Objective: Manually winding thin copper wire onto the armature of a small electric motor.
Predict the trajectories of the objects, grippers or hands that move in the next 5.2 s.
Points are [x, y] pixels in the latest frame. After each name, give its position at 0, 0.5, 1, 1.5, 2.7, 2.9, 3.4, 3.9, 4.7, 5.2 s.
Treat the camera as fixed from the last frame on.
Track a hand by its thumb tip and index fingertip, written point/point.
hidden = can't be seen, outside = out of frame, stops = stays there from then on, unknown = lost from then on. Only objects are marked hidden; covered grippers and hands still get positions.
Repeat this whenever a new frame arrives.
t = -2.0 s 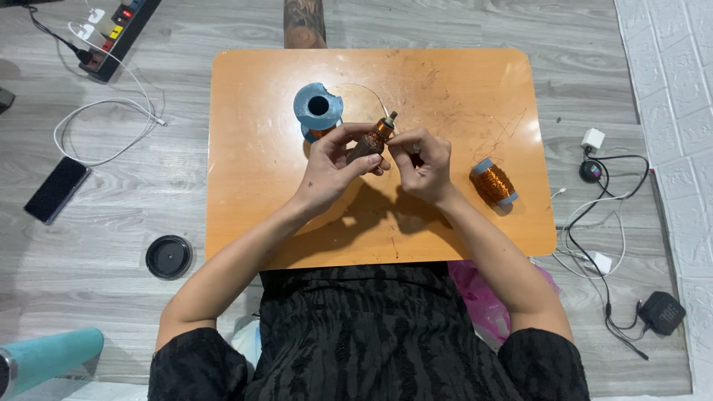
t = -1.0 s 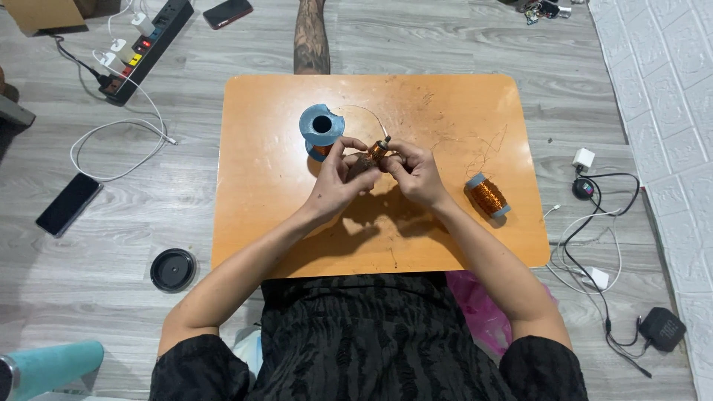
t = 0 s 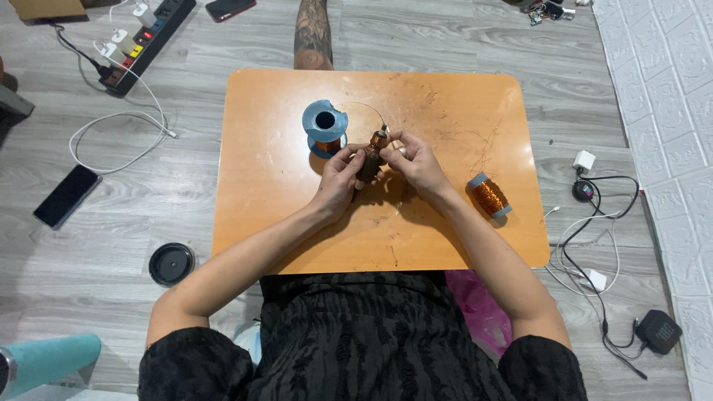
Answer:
left hand: [359, 150]/[370, 146] [357, 149]/[371, 146] [372, 162]/[371, 153] [365, 148]/[384, 152] [365, 150]/[378, 146] [359, 150]/[378, 153] [377, 164]/[376, 152] [361, 147]/[378, 163] [387, 178]/[376, 158] [377, 167]/[371, 157]

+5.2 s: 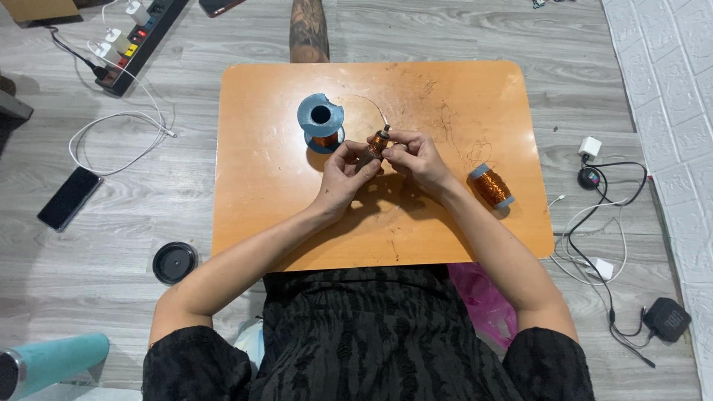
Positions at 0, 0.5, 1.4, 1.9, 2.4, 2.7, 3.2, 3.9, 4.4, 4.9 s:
left hand: [377, 161]/[371, 151] [364, 146]/[380, 148] [351, 141]/[377, 159] [385, 168]/[368, 151] [365, 148]/[378, 149] [354, 145]/[375, 159] [381, 164]/[373, 155] [362, 152]/[379, 155] [382, 168]/[363, 152] [375, 159]/[370, 152]

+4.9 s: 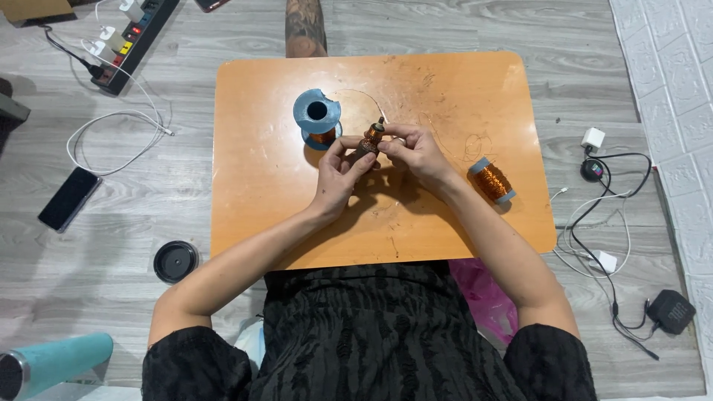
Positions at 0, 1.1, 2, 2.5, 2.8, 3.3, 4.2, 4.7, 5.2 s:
left hand: [372, 154]/[367, 146] [383, 164]/[361, 147] [360, 137]/[374, 150] [375, 155]/[369, 145] [367, 145]/[374, 137] [361, 146]/[378, 143] [354, 140]/[373, 141] [375, 157]/[370, 147] [366, 147]/[376, 145]

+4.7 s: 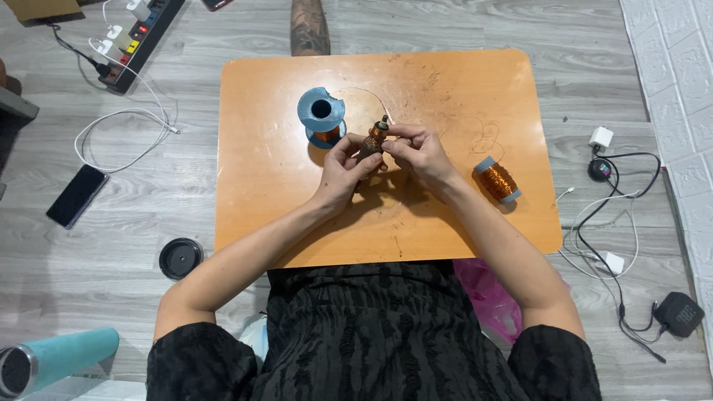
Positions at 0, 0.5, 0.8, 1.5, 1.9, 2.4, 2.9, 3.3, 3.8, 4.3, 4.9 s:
left hand: [379, 156]/[374, 146] [370, 147]/[380, 144] [365, 144]/[381, 145] [363, 141]/[381, 140] [357, 137]/[363, 138] [377, 158]/[364, 144] [371, 147]/[370, 148] [367, 138]/[374, 145] [360, 131]/[374, 147] [352, 129]/[368, 150] [389, 163]/[379, 147]

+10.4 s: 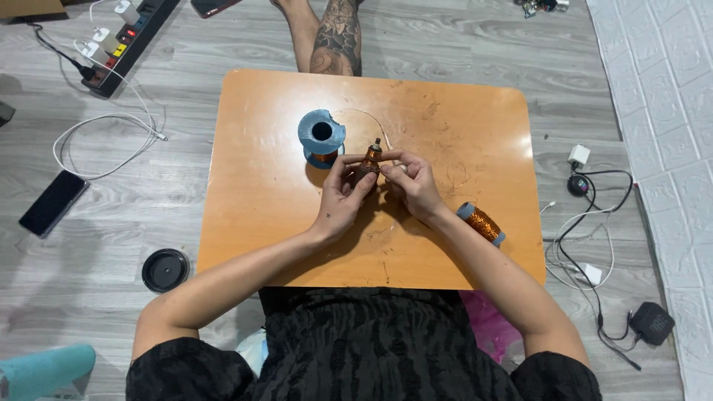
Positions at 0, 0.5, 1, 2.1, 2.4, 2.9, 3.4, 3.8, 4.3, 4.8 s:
left hand: [376, 171]/[371, 156] [363, 166]/[370, 151] [355, 167]/[364, 156] [380, 181]/[371, 156] [381, 179]/[375, 155] [366, 173]/[369, 157] [381, 180]/[367, 158] [374, 170]/[371, 153] [364, 164]/[366, 154] [379, 176]/[372, 151]

